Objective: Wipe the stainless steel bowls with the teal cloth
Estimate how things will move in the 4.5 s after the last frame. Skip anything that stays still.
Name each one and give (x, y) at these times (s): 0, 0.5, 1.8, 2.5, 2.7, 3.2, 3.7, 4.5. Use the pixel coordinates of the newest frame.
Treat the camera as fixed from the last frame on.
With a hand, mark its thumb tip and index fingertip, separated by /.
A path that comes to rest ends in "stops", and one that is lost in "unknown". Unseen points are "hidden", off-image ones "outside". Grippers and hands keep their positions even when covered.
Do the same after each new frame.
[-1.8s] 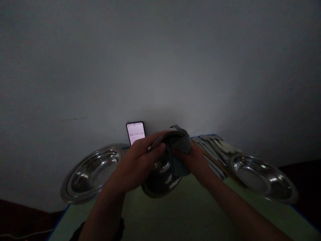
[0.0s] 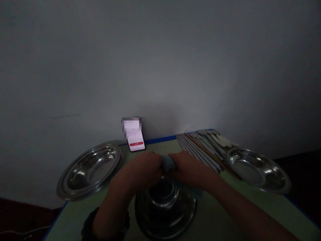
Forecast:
small stainless steel bowl: (166, 202) (160, 143) (168, 203) (159, 142) (158, 143) (156, 173) (157, 198) (170, 159)
teal cloth: (173, 167) (177, 148) (171, 167) (180, 142) (175, 148) (175, 152) (185, 180) (196, 150)
right hand: (166, 173)/(166, 172) (173, 134)/(168, 133) (167, 157)/(163, 158) (183, 126)/(183, 130) (176, 137)/(174, 135) (168, 149)/(174, 141) (165, 162)/(171, 158) (184, 132)/(188, 131)

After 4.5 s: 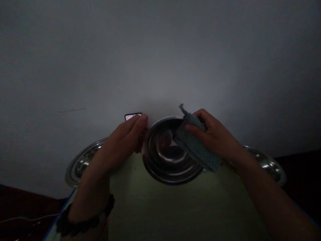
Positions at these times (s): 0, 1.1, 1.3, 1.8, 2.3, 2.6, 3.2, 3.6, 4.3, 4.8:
small stainless steel bowl: (172, 151) (179, 158) (177, 166) (161, 125) (174, 159) (173, 170) (162, 162) (160, 159) (160, 147) (163, 149)
teal cloth: (196, 143) (208, 154) (204, 158) (187, 138) (200, 151) (180, 149) (164, 152) (167, 148) (173, 151) (158, 153)
left hand: (151, 120)/(148, 135) (158, 135)/(151, 141) (167, 146)/(161, 149) (132, 112)/(130, 129) (156, 145)/(150, 148) (158, 160)/(153, 162) (147, 159)/(152, 159) (145, 157)/(153, 156) (147, 154)/(151, 146) (152, 154)/(154, 146)
right hand: (185, 126)/(189, 126) (193, 136)/(197, 135) (184, 149)/(187, 144) (194, 114)/(192, 122) (187, 139)/(190, 135) (182, 152)/(180, 149) (176, 155)/(169, 156) (173, 154)/(169, 151) (177, 145)/(176, 139) (171, 149)/(157, 143)

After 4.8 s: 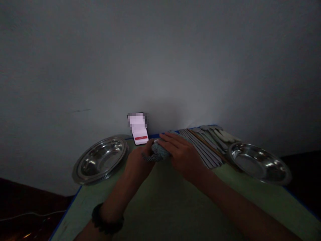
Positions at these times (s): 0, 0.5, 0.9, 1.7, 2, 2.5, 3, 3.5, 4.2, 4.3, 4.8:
small stainless steel bowl: (165, 147) (159, 145) (159, 148) (157, 149) (161, 145) (159, 144) (159, 147) (155, 147) stops
teal cloth: (160, 151) (165, 141) (173, 146) (172, 148) (171, 149) (171, 148) (173, 147) (173, 145) (169, 147) (172, 146) (172, 145)
left hand: (154, 153)/(156, 145) (148, 154)/(152, 141) (149, 152)/(151, 149) (152, 151)/(154, 152) (157, 151)/(158, 154) (159, 151)/(157, 146) (152, 150)/(154, 153) (145, 149)/(148, 146) (144, 151)/(144, 141) (145, 149)/(146, 143) (148, 153)/(147, 141)
right hand: (172, 148)/(158, 141) (176, 142)/(163, 132) (171, 143)/(168, 143) (173, 145)/(171, 142) (173, 142)/(171, 141) (170, 143)/(170, 142) (170, 143)/(169, 141) (172, 148)/(168, 143) (172, 152)/(164, 139) (170, 148)/(165, 141) (173, 151)/(165, 140)

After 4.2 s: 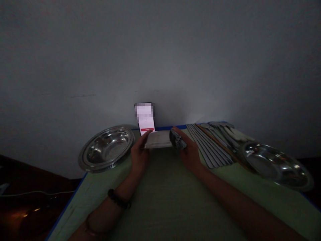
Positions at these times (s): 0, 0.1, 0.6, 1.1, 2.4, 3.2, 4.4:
small stainless steel bowl: (161, 140) (162, 138) (162, 141) (166, 140) (164, 142) (166, 138) (164, 121)
teal cloth: (177, 140) (180, 139) (180, 138) (184, 137) hidden (183, 138) (191, 123)
left hand: (151, 142)/(151, 132) (152, 141)/(152, 134) (154, 145)/(153, 133) (154, 143)/(155, 135) (158, 143)/(155, 135) (155, 142)/(155, 134) (164, 134)/(167, 132)
right hand: (180, 145)/(173, 131) (178, 141)/(173, 134) (180, 145)/(172, 133) (179, 140)/(177, 141) unknown

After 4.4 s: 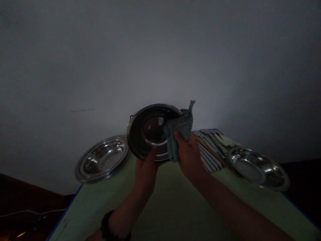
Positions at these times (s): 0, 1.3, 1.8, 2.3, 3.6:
small stainless steel bowl: (155, 132) (154, 125) (149, 132) (143, 133) (169, 141)
teal cloth: (179, 133) (195, 115) (180, 158) (169, 187) (179, 128)
left hand: (156, 144)/(159, 142) (140, 119)/(145, 115) (141, 119)/(144, 117) (137, 123)/(138, 120) (159, 127)/(166, 128)
right hand: (176, 130)/(173, 127) (204, 108)/(190, 107) unknown

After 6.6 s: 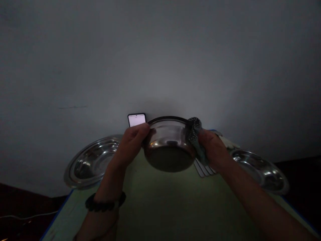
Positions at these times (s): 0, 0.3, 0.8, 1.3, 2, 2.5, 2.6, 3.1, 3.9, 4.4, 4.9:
small stainless steel bowl: (170, 144) (171, 162) (168, 143) (170, 130) (179, 134) (167, 132) (163, 132) (172, 148) (164, 136) (172, 146) (163, 158)
teal cloth: (197, 139) (190, 147) (200, 140) (176, 145) (180, 147) (161, 154) (167, 148) (180, 140) (173, 159) (185, 138) (178, 143)
left hand: (152, 121)/(150, 138) (165, 131)/(160, 151) (143, 115)/(145, 135) (147, 116)/(162, 119) (169, 131)/(171, 120) unknown
right hand: (193, 131)/(186, 142) (184, 141)/(182, 152) (192, 133)/(187, 149) (180, 153)/(179, 153) (172, 150)/(173, 133) (155, 163)/(151, 140) (156, 166)/(159, 145) (170, 153)/(168, 135) (180, 161)/(161, 153) (186, 134)/(192, 146) (179, 138)/(184, 149)

